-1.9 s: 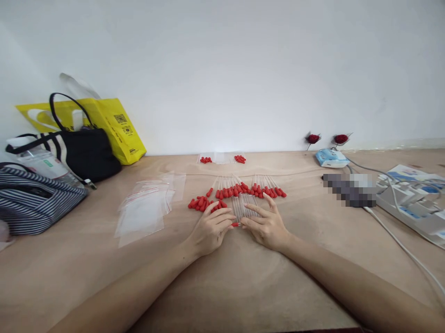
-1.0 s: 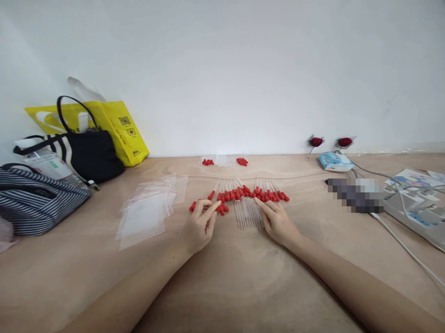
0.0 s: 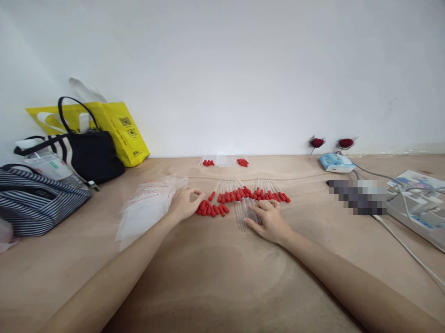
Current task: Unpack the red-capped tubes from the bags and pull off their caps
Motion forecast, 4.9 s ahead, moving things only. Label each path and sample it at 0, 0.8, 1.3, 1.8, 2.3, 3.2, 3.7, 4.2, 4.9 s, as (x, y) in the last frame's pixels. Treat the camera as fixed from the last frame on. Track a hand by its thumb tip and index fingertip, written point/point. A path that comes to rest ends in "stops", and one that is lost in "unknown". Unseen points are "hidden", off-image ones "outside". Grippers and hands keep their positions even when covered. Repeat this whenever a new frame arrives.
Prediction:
red rubber cap: (211, 196) (225, 216) (235, 225) (236, 231) (232, 229) (206, 203) hidden hidden hidden
clear glass tube: (218, 186) (241, 211) (246, 224) (245, 230) (252, 220) (260, 210) hidden hidden hidden
red rubber cap: hidden hidden hidden hidden hidden hidden hidden (214, 189) (226, 220)
clear glass tube: hidden hidden hidden hidden hidden hidden hidden (216, 176) (244, 219)
left hand: (204, 194)/(201, 196) (224, 218)/(222, 219) (236, 229)/(239, 221) (233, 230)/(238, 233) (228, 229)/(231, 228) (214, 200)/(211, 200) (222, 194)/(216, 197) (214, 185)/(213, 191) (228, 221)/(227, 222)
right hand: (247, 219)/(248, 211) (255, 219)/(254, 201) (248, 226)/(239, 224) (249, 231)/(242, 232) (258, 222)/(252, 217) (264, 213)/(257, 208) (261, 214)/(255, 210) (257, 231)/(256, 209) (263, 216)/(259, 205)

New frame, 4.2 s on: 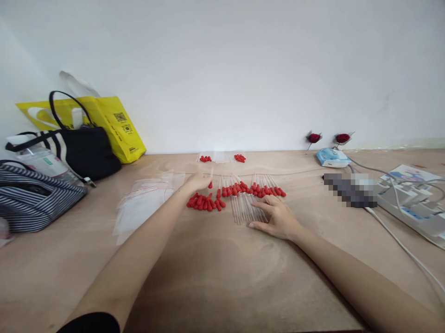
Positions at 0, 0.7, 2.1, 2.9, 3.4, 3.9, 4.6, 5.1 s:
red rubber cap: (210, 185) (222, 215) (220, 219) (207, 195) hidden hidden hidden hidden
clear glass tube: (212, 172) (239, 213) (247, 219) (239, 202) hidden hidden hidden hidden
red rubber cap: (218, 193) (218, 193) (218, 193) (218, 193) (218, 193) (215, 190) (228, 218) (230, 224)
clear glass tube: hidden hidden (220, 182) (220, 182) (220, 182) (220, 180) (240, 218) (240, 223)
left hand: (211, 181)/(209, 187) (224, 215)/(223, 216) (221, 219)/(226, 221) (207, 193)/(203, 190) (221, 189)/(213, 192) (217, 184)/(215, 191) (226, 220)/(224, 222) (229, 226)/(233, 223)
right hand: (252, 225)/(252, 204) (258, 210)/(254, 200) (253, 220)/(248, 218) (240, 203)/(239, 209) (229, 218)/(234, 210) (232, 220)/(237, 210) (240, 223)/(236, 214) (244, 223)/(232, 224)

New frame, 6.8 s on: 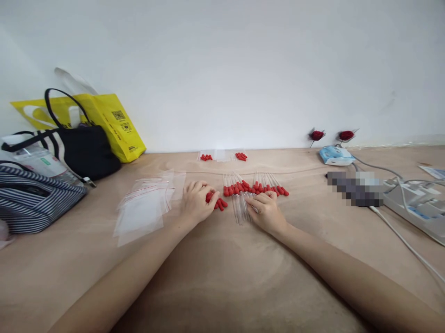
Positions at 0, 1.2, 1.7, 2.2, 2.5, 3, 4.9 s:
red rubber cap: hidden (220, 211) (232, 222) (235, 221) (237, 224) (217, 200) hidden
clear glass tube: hidden (232, 194) (245, 221) (245, 221) (245, 224) (260, 201) hidden
left hand: (218, 194)/(215, 195) (216, 215)/(214, 217) (227, 224)/(226, 225) (236, 222)/(240, 220) (236, 224)/(239, 226) (213, 205)/(218, 199) (228, 181)/(224, 184)
right hand: (249, 204)/(245, 204) (255, 211)/(256, 194) (247, 220)/(239, 216) (244, 223)/(238, 220) (246, 225)/(241, 226) (264, 204)/(257, 199) (272, 198)/(267, 199)

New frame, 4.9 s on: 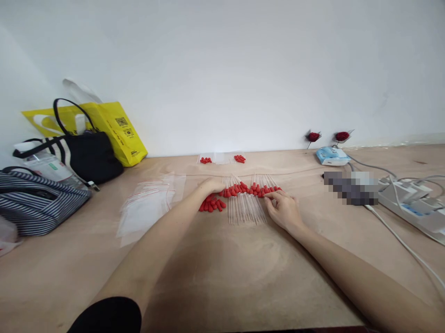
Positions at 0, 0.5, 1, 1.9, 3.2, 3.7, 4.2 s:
red rubber cap: hidden (222, 205) (231, 220) (233, 225) (212, 189) hidden hidden
clear glass tube: hidden (237, 200) (241, 220) (241, 226) (238, 202) hidden hidden
left hand: (227, 183)/(223, 186) (222, 210)/(220, 213) (231, 223)/(234, 216) (227, 224)/(232, 228) (217, 190)/(215, 194) unknown
right hand: (268, 198)/(264, 199) (255, 210)/(255, 192) (243, 221)/(233, 218) (244, 227)/(237, 227) (239, 207)/(237, 208) (228, 221)/(235, 212) (250, 209)/(250, 202)

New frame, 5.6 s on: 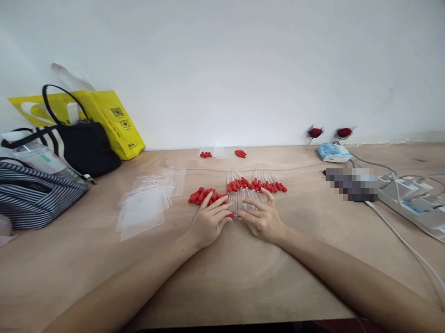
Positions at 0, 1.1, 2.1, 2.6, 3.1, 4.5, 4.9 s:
red rubber cap: (231, 216) (202, 189) (192, 187) (191, 189) stops
clear glass tube: (241, 216) (251, 196) hidden hidden hidden hidden hidden
left hand: (230, 217)/(232, 217) (204, 198)/(207, 189) (191, 182)/(195, 187) (198, 184)/(199, 185) (230, 182)/(225, 185) (233, 214)/(231, 214) (232, 216)/(236, 211)
right hand: (241, 216)/(235, 217) (257, 203)/(249, 198) (230, 213)/(237, 208) (250, 202)/(251, 200) (259, 206)/(259, 202) (242, 213)/(236, 208) (240, 215)/(235, 211)

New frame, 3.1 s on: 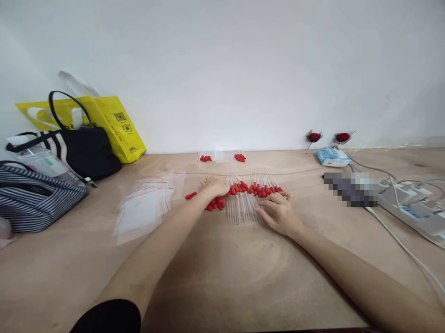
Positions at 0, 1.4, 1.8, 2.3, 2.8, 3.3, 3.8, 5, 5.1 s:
red rubber cap: hidden (229, 217) (231, 218) (231, 223) (215, 210) (190, 189) (190, 196) hidden hidden
clear glass tube: hidden (240, 216) (240, 218) (240, 223) (258, 202) (249, 197) hidden hidden hidden
left hand: (229, 186)/(224, 189) (232, 219)/(230, 219) (231, 220)/(235, 215) (230, 222)/(233, 224) (211, 212)/(218, 208) (191, 193)/(187, 188) (196, 195)/(195, 196) unknown
right hand: (258, 210)/(258, 206) (240, 217)/(235, 212) (239, 220)/(233, 215) (242, 223)/(238, 222) (265, 207)/(257, 198) (251, 199)/(248, 200) (241, 210)/(243, 204) (265, 206)/(261, 199) (261, 208)/(261, 194)

